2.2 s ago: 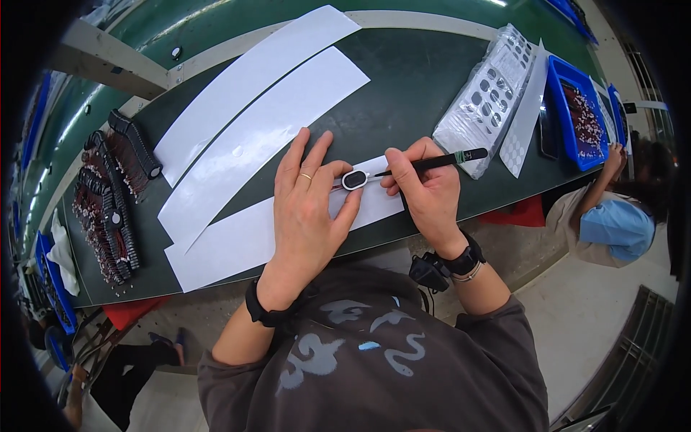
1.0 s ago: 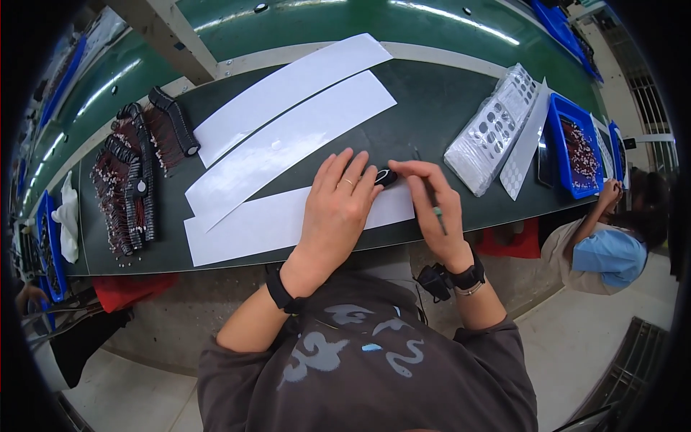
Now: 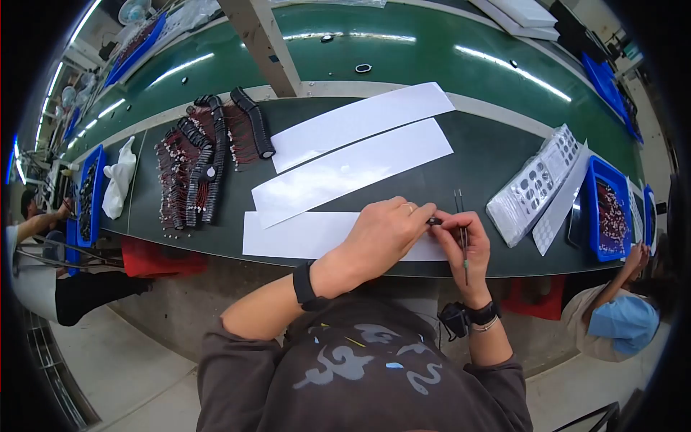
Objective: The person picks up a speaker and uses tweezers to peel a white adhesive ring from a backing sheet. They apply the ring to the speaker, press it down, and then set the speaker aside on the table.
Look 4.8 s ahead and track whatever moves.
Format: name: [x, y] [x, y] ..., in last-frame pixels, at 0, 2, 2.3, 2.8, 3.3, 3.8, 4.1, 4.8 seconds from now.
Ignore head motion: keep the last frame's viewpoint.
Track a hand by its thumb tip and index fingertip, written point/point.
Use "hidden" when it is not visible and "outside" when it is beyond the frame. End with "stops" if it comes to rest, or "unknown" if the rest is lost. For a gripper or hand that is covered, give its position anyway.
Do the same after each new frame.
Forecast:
black tweezers: [463, 235] [505, 248] [475, 282] [541, 255] [538, 266] [570, 220] [591, 216] [503, 242]
small black oval speaker: [434, 221] [372, 197] stops
plastic bag of adhesive ring sheets: [536, 186] [546, 179] [525, 200] [526, 211] [524, 229] [535, 210] [571, 220] [571, 220]
white sheet with round stickers: [563, 200] [563, 200] [563, 200] [563, 200] [563, 200] [564, 198] [562, 173] hidden
left hand: [425, 231]/[430, 211] [382, 202]/[379, 186] [506, 195]/[493, 169] [537, 208]/[526, 199] [514, 193]/[509, 186] [516, 175]/[520, 148] [556, 201]/[584, 195] unknown
right hand: [436, 232]/[444, 224] [493, 233]/[501, 237] [468, 257]/[478, 262] [538, 232]/[534, 226] [535, 241]/[540, 223] [570, 215]/[573, 217] [568, 238]/[570, 237] [429, 238]/[427, 221]

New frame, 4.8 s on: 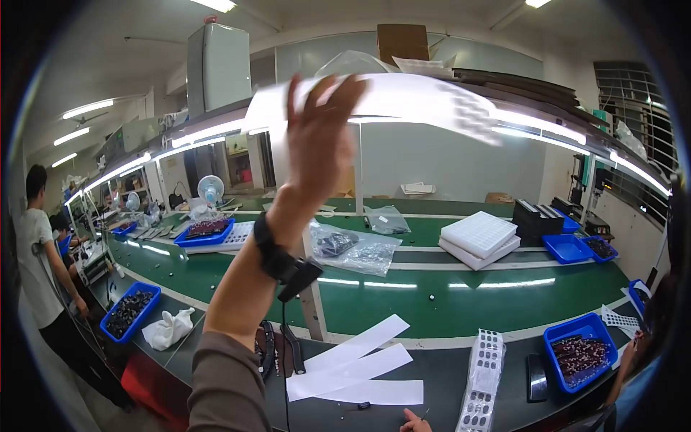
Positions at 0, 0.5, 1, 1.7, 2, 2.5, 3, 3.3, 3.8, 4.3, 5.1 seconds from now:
black tweezers: [453, 418] outside outside [478, 421] [479, 431] [500, 423] [521, 353] [499, 376] [481, 399] [483, 402] outside
plastic bag of adhesive ring sheets: [483, 380] [483, 380] [483, 380] [486, 373] [481, 389] [471, 388] [471, 360] [484, 359] [484, 359] [481, 361] [481, 364]
sheet of oval adhesive rings: hidden hidden hidden hidden hidden hidden hidden hidden [465, 367] [436, 391] [396, 416]
white sheet with round stickers: [373, 99] [91, 179] hidden hidden hidden hidden hidden hidden hidden hidden hidden
left hand: [341, 117]/[373, 87] [50, 162]/[50, 162] [237, 11]/[232, 1] [382, 220]/[396, 201] [471, 331]/[472, 319] [454, 353]/[454, 339] [442, 364]/[448, 352] [447, 382]/[453, 365] [428, 389]/[431, 387] outside [360, 411]/[362, 400]
right hand: [406, 431]/[402, 420] outside outside [463, 417]/[475, 414] [468, 431]/[486, 424] outside/[498, 422] [527, 356]/[519, 345] [498, 381]/[492, 363] [477, 398]/[480, 393] [469, 398]/[474, 394] outside

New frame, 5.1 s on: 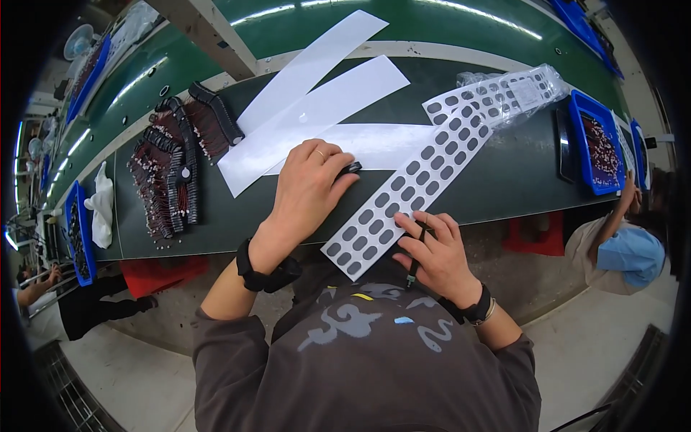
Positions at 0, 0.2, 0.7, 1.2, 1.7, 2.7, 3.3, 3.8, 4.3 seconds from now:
black tweezers: [417, 254] [406, 247] [430, 205] [392, 203] [393, 198] [392, 173] stops
small black oval speaker: [352, 167] [346, 156] [316, 169] [324, 196] stops
sheet of oval adhesive rings: [416, 184] [412, 180] [417, 157] [418, 151] stops
white adhesive ring: hidden hidden hidden [334, 219] [334, 219] [322, 194] stops
left hand: [352, 176]/[348, 156] [348, 170]/[343, 151] [305, 177]/[324, 158] [326, 209]/[327, 184] [326, 205]/[327, 183] [320, 206]/[326, 181] [326, 209]/[331, 185] stops
right hand: [402, 255]/[407, 244] [392, 246]/[398, 233] [406, 204]/[407, 193] [353, 206]/[358, 207] [356, 203]/[365, 205] [365, 162]/[372, 177] [362, 165]/[369, 178] [358, 166]/[367, 179] [354, 167]/[362, 180]

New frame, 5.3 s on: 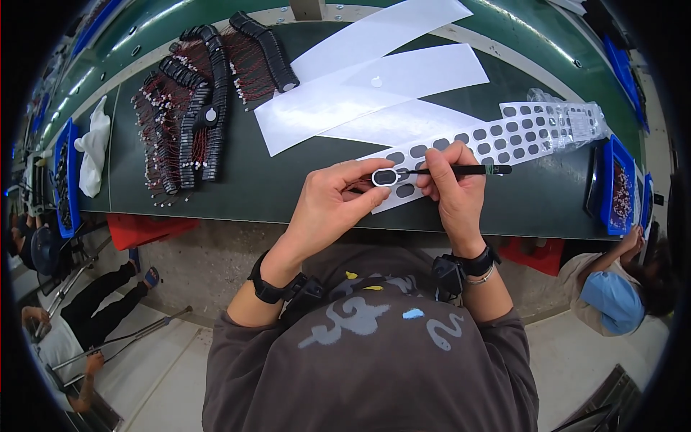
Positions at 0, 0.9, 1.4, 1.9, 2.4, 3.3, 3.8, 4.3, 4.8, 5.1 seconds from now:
black tweezers: [462, 170] [435, 194] [450, 204] [430, 205] [463, 221] [474, 203] [490, 186] [470, 191] [448, 164] [452, 166]
small black oval speaker: [384, 177] [392, 176] [402, 170] [399, 180] [434, 192] [407, 31] outside hidden hidden hidden
small black oval speaker: hidden hidden hidden hidden hidden [442, 173] [452, 147] [377, 160] [384, 151] [385, 150]
white adhesive ring: [384, 177] [391, 176] hidden hidden hidden hidden outside hidden hidden hidden
left hand: [383, 192]/[388, 165] [380, 169]/[394, 157] [380, 161]/[406, 151] [368, 153]/[412, 153] [395, 176]/[420, 160] [386, 106]/[391, 102] [443, 142]/[448, 126] [369, 154]/[382, 141] [379, 144]/[389, 138] [382, 143]/[392, 137]
right hand: [433, 153]/[433, 167] [402, 191]/[408, 173] [406, 196]/[425, 178] [394, 196]/[415, 188] [418, 219]/[443, 214] [436, 190]/[451, 187] [470, 153]/[461, 158] [433, 178]/[431, 175] [403, 164]/[416, 172] [406, 165]/[418, 172]

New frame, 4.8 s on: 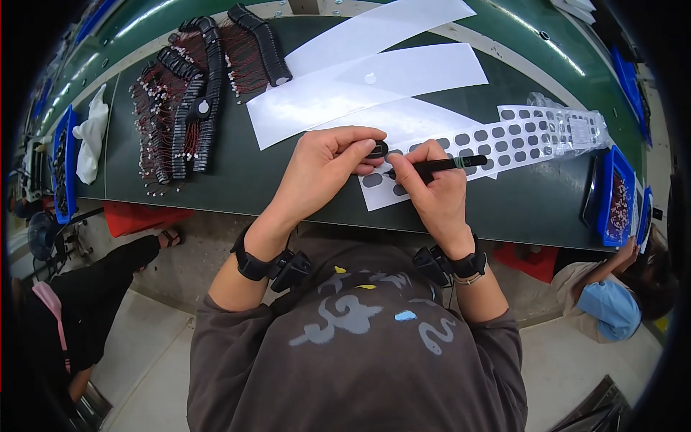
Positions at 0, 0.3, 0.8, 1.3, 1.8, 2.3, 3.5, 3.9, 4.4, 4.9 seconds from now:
black tweezers: [441, 165] [444, 168] [467, 171] [463, 145] [464, 155] [464, 164] [479, 153] [484, 163] [479, 164] [467, 162]
small black oval speaker: [376, 149] [377, 149] [376, 150] [376, 148] [377, 149] [376, 152] [387, 165] [374, 155] [381, 159] [383, 161]
white adhesive ring: [373, 180] [373, 180] [383, 174] [381, 147] [383, 148] [383, 154] [412, 143] [415, 152] [405, 157] [390, 160]
left hand: [370, 142]/[382, 136] [373, 141]/[385, 136] [369, 142]/[384, 136] [366, 143]/[382, 135] [362, 147]/[381, 133] [363, 148]/[373, 130] [378, 173]/[385, 149] [372, 153]/[379, 140] [380, 172]/[387, 145] [379, 171]/[386, 147]
right hand: [394, 163]/[407, 172] [397, 164]/[409, 172] [428, 156]/[430, 170] [432, 125]/[429, 144] [430, 132]/[430, 149] [433, 143]/[431, 157] [468, 132]/[453, 146] [470, 144]/[459, 157] [459, 145]/[451, 160] [445, 144]/[439, 160]

